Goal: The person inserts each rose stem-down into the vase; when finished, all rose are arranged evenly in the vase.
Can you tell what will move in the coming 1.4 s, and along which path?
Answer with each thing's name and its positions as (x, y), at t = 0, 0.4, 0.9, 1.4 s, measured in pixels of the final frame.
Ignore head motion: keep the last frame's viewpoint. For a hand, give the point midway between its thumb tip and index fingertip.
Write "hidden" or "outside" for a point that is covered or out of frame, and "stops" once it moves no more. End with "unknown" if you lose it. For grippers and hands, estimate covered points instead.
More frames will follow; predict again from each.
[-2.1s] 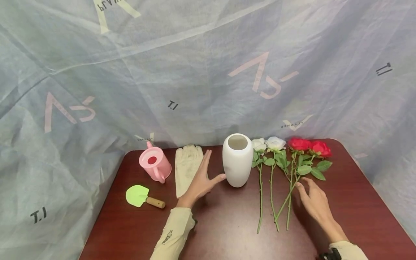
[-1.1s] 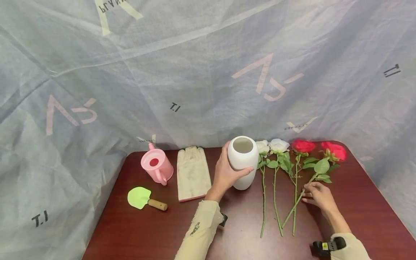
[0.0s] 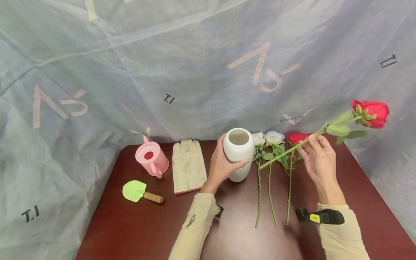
red rose: (318, 133) (323, 121) (307, 113) (285, 112)
right hand: (313, 138) (310, 121) (295, 112) (276, 113)

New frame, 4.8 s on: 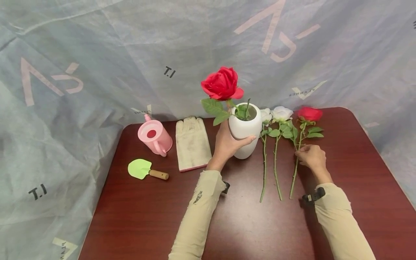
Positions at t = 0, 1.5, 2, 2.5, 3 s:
red rose: (300, 143) (332, 103) (327, 82) (318, 74) (300, 75)
right hand: (300, 152) (329, 103) (319, 85) (306, 81) (287, 87)

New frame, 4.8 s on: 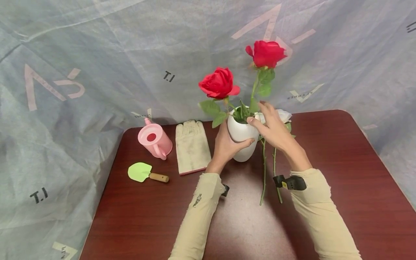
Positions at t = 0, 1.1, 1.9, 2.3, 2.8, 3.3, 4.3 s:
white rose: (274, 152) (274, 152) (275, 148) (276, 148) (280, 149) (286, 145) (317, 112)
right hand: (255, 109) (285, 148) (277, 151) (279, 151) (280, 145) (286, 143) (322, 108)

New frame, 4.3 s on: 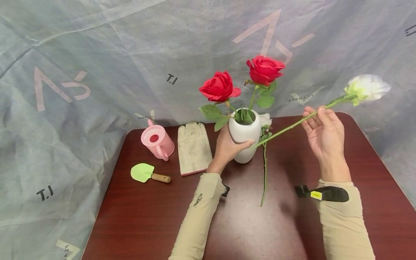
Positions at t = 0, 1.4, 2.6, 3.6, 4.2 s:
white rose: (316, 113) (306, 99) (267, 96) (270, 97) (270, 97)
right hand: (321, 110) (288, 103) (259, 110) (275, 150) (266, 152)

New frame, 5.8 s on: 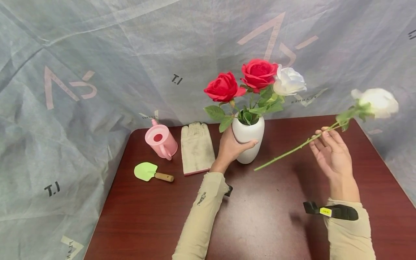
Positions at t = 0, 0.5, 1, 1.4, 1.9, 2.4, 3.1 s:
white rose: (318, 136) (332, 130) (344, 112) (343, 106) (342, 106) (319, 103) (286, 102)
right hand: (326, 132) (342, 127) (351, 111) (340, 106) (336, 104) (299, 106) (272, 106)

